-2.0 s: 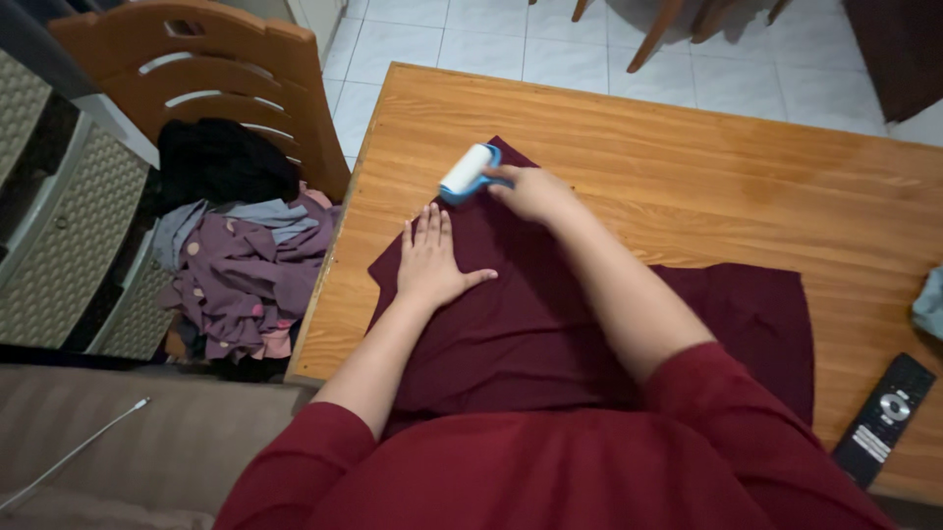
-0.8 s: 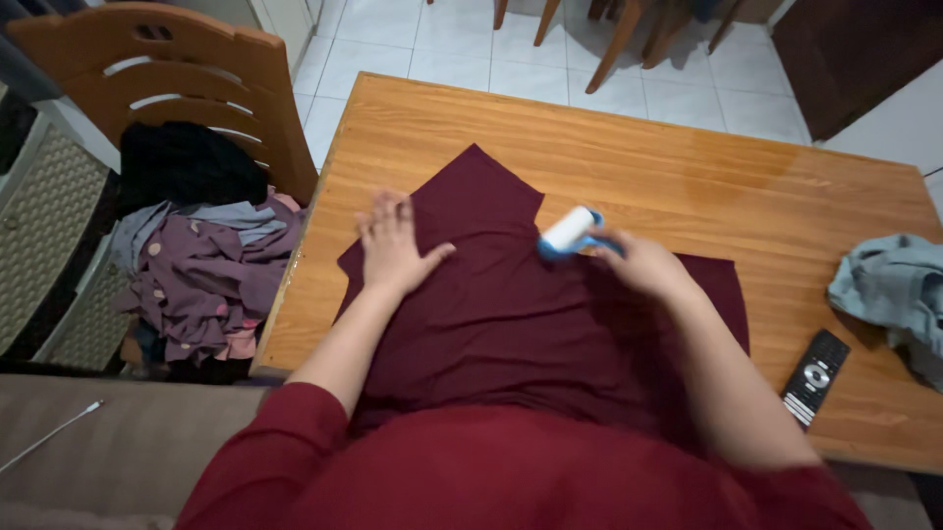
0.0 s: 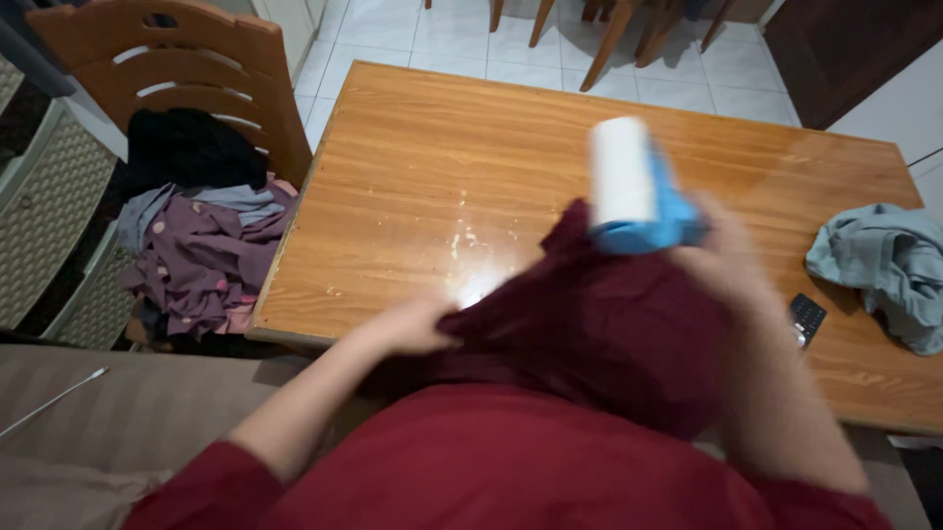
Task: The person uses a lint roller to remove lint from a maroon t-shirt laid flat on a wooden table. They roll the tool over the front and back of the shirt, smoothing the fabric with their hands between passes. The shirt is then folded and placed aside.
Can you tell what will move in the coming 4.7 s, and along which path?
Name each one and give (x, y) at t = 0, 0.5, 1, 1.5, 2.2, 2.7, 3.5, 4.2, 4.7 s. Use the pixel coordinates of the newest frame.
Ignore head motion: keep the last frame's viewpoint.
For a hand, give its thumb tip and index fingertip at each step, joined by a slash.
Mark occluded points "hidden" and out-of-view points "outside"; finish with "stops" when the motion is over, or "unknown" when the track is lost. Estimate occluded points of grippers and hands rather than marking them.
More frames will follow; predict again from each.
blue and white lint roller: (641, 194) (781, 7) (918, 19) (684, 268) (497, 262) (509, 265) (577, 242) (637, 273) (428, 206)
maroon t-shirt: (589, 331) (592, 206) outside (523, 199) (506, 201) (506, 201) (506, 201) (540, 236) (543, 232)
left hand: (460, 343)/(465, 313) (415, 66)/(435, 67) (357, 33)/(367, 9) (391, 294)/(409, 286) (445, 279)/(423, 237) (427, 289)/(384, 238) (416, 246)/(414, 232) (425, 285)/(414, 256) (431, 280)/(393, 229)
right hand: (653, 242)/(661, 210) (744, 75)/(751, 63) (874, 24)/(889, 18) (704, 314)/(705, 299) (533, 280)/(523, 256) (537, 285)/(530, 262) (594, 276)/(597, 252) (643, 317)/(666, 289) (453, 224)/(444, 207)

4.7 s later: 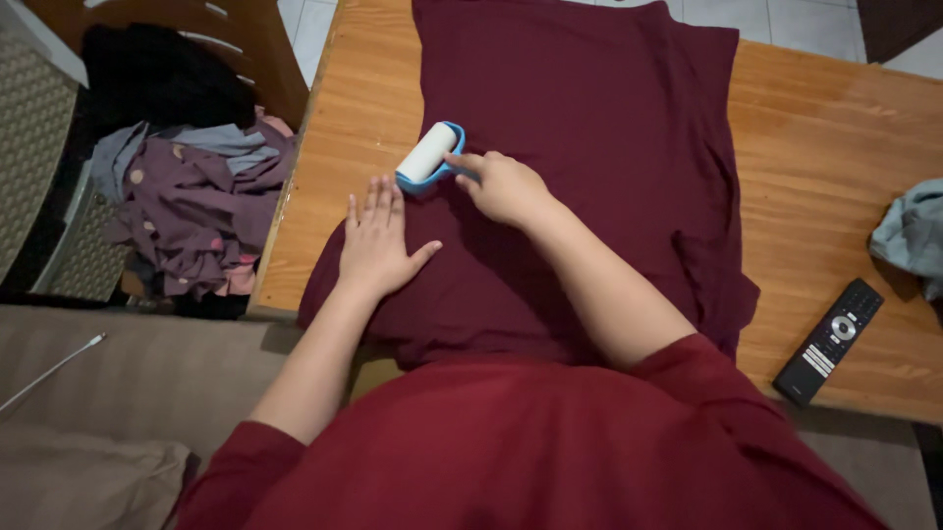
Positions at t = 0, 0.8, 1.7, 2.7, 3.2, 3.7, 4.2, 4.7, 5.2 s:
blue and white lint roller: (433, 159) (616, 205) (637, 223) (717, 277) (557, 235) (447, 143) (562, 235) (490, 137) (700, 112)
maroon t-shirt: (575, 184) (575, 184) (575, 184) (575, 184) (572, 223) (561, 216) (561, 216) (561, 216) (564, 243)
left hand: (439, 244)/(392, 184) (552, 246)/(512, 163) (553, 245)/(508, 165) (488, 175)/(472, 152) (443, 234)/(426, 186) (427, 229)/(410, 164) (431, 230)/(425, 190) (429, 233)/(406, 187) (433, 216)/(421, 197)
right hand: (464, 182)/(452, 159) (637, 236)/(633, 210) (652, 251)/(650, 227) (750, 322)/(750, 281) (603, 263)/(588, 232) (474, 174)/(466, 146) (588, 268)/(581, 238) (509, 170)/(504, 138) (695, 183)/(696, 171)

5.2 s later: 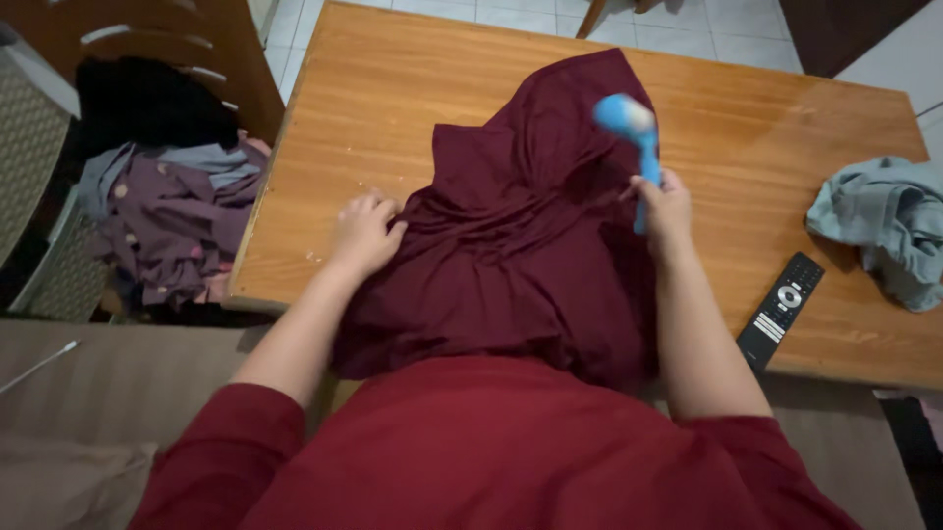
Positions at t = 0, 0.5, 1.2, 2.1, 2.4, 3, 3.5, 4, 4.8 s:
blue and white lint roller: (631, 125) (684, 295) (450, 212) (388, 221) (606, 218) (642, 173) (664, 238) (438, 175) (549, 171)
maroon t-shirt: (523, 243) (511, 283) (507, 270) stops
left hand: (403, 222)/(392, 207) (350, 300)/(349, 247) (406, 272)/(372, 192) (371, 211)/(365, 186) (402, 225)/(366, 198) (563, 252)/(536, 181) (556, 248)/(529, 183) (356, 206)/(346, 177) (343, 193)/(332, 162)
right hand: (633, 185)/(635, 176) (716, 329)/(701, 318) (495, 219)/(476, 199) (426, 221)/(409, 208) (633, 230)/(617, 210) (647, 199)/(654, 182) (677, 278)/(682, 250) (472, 181)/(462, 164) (578, 166)/(568, 154)

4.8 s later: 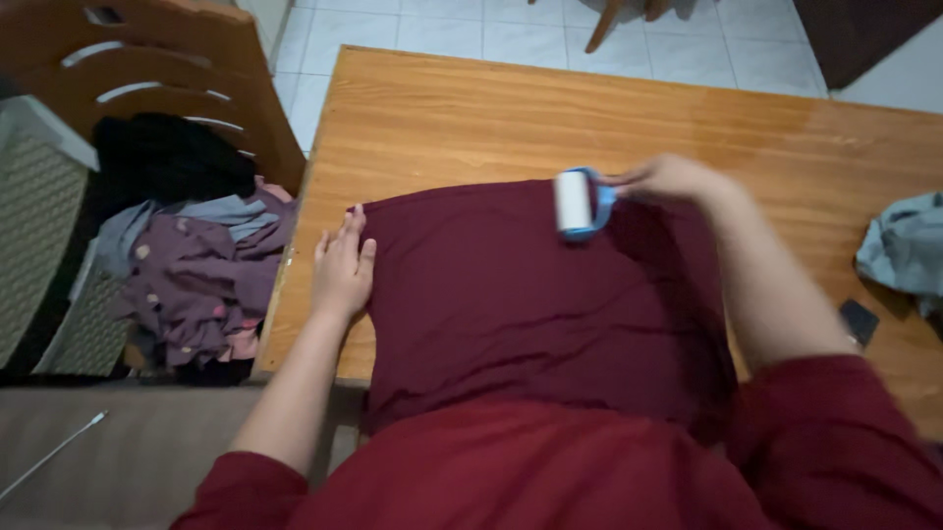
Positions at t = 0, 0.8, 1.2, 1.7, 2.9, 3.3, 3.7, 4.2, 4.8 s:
blue and white lint roller: (582, 203) (647, 223) (657, 305) (641, 143) (625, 150) (805, 106) (763, 241) (597, 323) (717, 306)
maroon t-shirt: (542, 309) (542, 309) (531, 302) (525, 218) (485, 203) (516, 152) (501, 215) (491, 214) (491, 214)
left hand: (371, 242)/(357, 209) (391, 248)/(364, 222) (450, 335)/(426, 308) (495, 199)/(462, 136) (514, 306)/(517, 309) (491, 220)/(493, 212) (559, 368)/(588, 351) (570, 304)/(576, 262) (654, 316)/(636, 239)
right hand: (614, 198)/(601, 184) (672, 229)/(670, 204) (679, 340)/(672, 329) (658, 191)/(664, 177) (615, 208)/(629, 195) (821, 74)/(831, 56) (749, 288)/(756, 278) (651, 336)/(638, 315) (754, 334)/(750, 313)

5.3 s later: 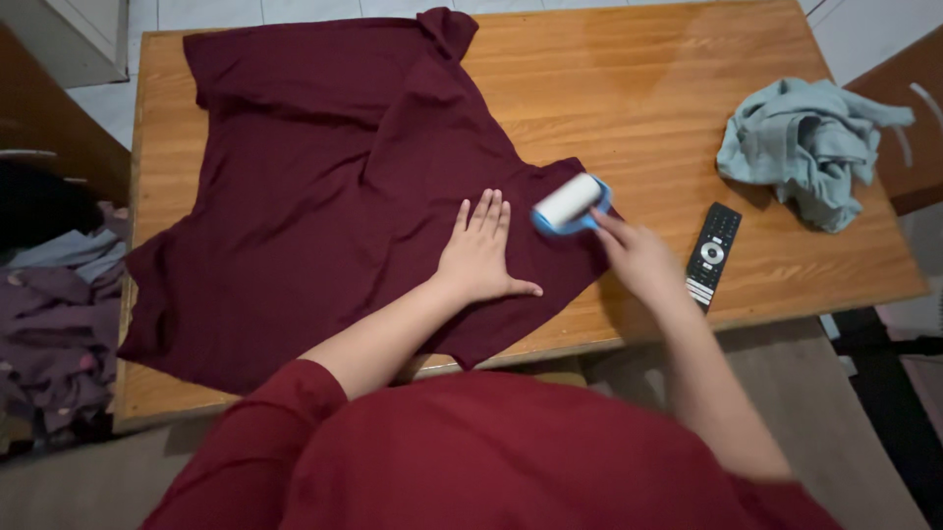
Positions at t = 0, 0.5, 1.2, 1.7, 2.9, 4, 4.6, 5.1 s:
blue and white lint roller: (572, 206) (558, 176) (495, 326) (554, 266) (460, 202) (300, 297) (445, 276) (299, 250)
maroon t-shirt: (354, 199) (354, 199) (354, 199) (354, 199) (338, 229) (352, 222) stops
left hand: (536, 293)/(499, 202) (534, 288)/(519, 209) (398, 338)/(396, 291) (401, 346)/(390, 281) (285, 312)/(278, 292) (290, 312)/(289, 272) (255, 332)/(247, 294) (250, 332)/(236, 299)
right hand: (602, 234)/(597, 215) (589, 204)/(585, 185) (540, 323)/(526, 306) (588, 266)/(577, 251) (492, 256)/(488, 238) (346, 306)/(334, 288) (483, 281)/(476, 260) (334, 254)/(329, 232)

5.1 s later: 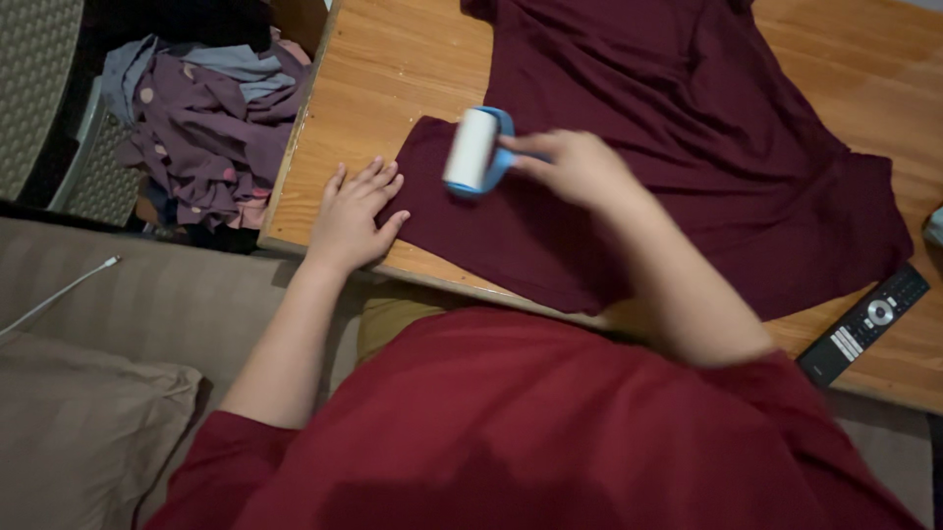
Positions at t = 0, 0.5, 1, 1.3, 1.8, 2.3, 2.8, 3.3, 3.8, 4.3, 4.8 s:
blue and white lint roller: (480, 152) (515, 229) (591, 267) (682, 281) (566, 208) (661, 206) (489, 93) (663, 205) (533, 97) (746, 215) (834, 141)
maroon t-shirt: (648, 140) (648, 140) (648, 140) (648, 140) (648, 140) (648, 140) (648, 140) (648, 140) (648, 140) (636, 167) (572, 193)
left hand: (403, 215)/(399, 179) (404, 212)/(394, 174) (401, 210)/(394, 172) (500, 216)/(472, 159) (482, 279)/(439, 181) (496, 124)/(500, 92) (450, 87)/(454, 61) (459, 80)/(442, 70) (440, 76)/(429, 67) (455, 101)/(465, 75) (414, 245)/(397, 184)
right hand: (516, 167)/(512, 143) (559, 245)/(545, 216) (638, 294)/(618, 262) (729, 301)/(719, 271) (614, 233)/(608, 204) (706, 243)/(705, 214) (521, 125)/(520, 100) (696, 235)/(694, 211) (562, 127)/(563, 98) (759, 266)/(770, 237) (821, 184)/(812, 182)

